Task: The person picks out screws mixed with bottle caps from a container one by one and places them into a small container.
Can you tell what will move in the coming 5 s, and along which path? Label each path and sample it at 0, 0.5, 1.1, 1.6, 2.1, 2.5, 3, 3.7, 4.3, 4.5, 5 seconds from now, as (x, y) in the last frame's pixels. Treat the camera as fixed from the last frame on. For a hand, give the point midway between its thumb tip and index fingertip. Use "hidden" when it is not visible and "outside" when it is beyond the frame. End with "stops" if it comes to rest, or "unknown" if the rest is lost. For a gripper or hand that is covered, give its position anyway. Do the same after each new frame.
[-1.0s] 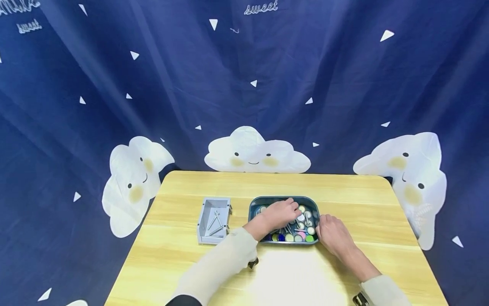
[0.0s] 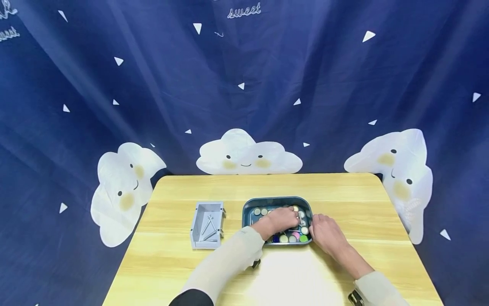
silver screw: hidden (298, 218) (292, 212) (257, 204) (227, 206) (213, 210) hidden hidden hidden hidden hidden
left hand: (294, 224) (297, 225) (288, 213) (253, 206) (225, 207) (211, 213) (206, 219) (211, 221) (225, 204) (242, 210) (252, 220)

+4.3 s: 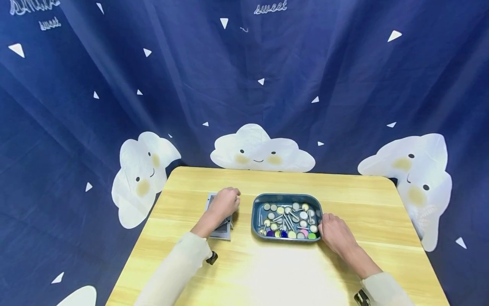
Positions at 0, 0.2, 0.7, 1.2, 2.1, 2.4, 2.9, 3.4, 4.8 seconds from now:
silver screw: (261, 218) (261, 218) hidden hidden hidden hidden hidden (265, 206) (226, 210)
left hand: (238, 197) (253, 204) (263, 215) (263, 220) (263, 222) (263, 223) (264, 221) (258, 209) (225, 211)

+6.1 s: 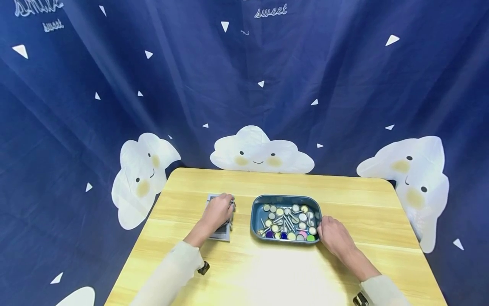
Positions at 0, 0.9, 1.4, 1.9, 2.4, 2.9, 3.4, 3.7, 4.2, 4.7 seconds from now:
silver screw: (277, 220) (277, 220) hidden hidden hidden (269, 210) (247, 205) (228, 204) (224, 216) hidden
left hand: (231, 202) (272, 212) (276, 220) (277, 219) (277, 219) (262, 213) (244, 207) (223, 207) (217, 221) (217, 225)

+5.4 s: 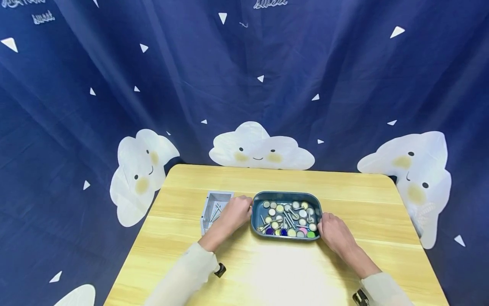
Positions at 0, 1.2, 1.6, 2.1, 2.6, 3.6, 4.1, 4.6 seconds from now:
silver screw: (265, 228) hidden hidden hidden hidden (233, 209) (223, 214) hidden
left hand: (249, 207) (268, 224) (266, 223) (267, 223) (265, 216) (229, 211) (217, 218) (217, 221)

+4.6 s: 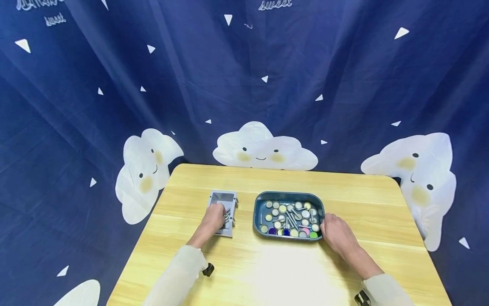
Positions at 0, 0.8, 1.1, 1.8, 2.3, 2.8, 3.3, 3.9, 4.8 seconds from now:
silver screw: (286, 221) (286, 221) (286, 221) hidden hidden hidden hidden (269, 207) (232, 205)
left hand: (220, 220) (225, 209) (244, 202) (283, 219) (289, 226) (286, 226) (282, 218) (266, 211) (231, 207)

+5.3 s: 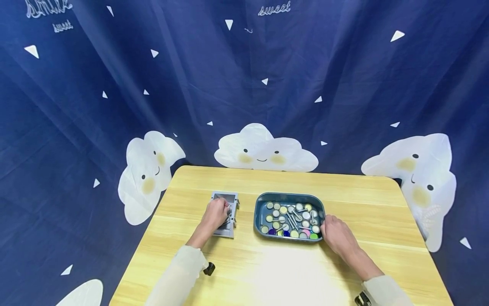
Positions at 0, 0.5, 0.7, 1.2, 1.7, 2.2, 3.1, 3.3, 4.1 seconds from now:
silver screw: (292, 222) (292, 222) (292, 222) (292, 222) (292, 222) hidden hidden hidden (292, 209)
left hand: (226, 208) (223, 217) (223, 214) (249, 200) (282, 213) (294, 221) (296, 227) (296, 227) (283, 215)

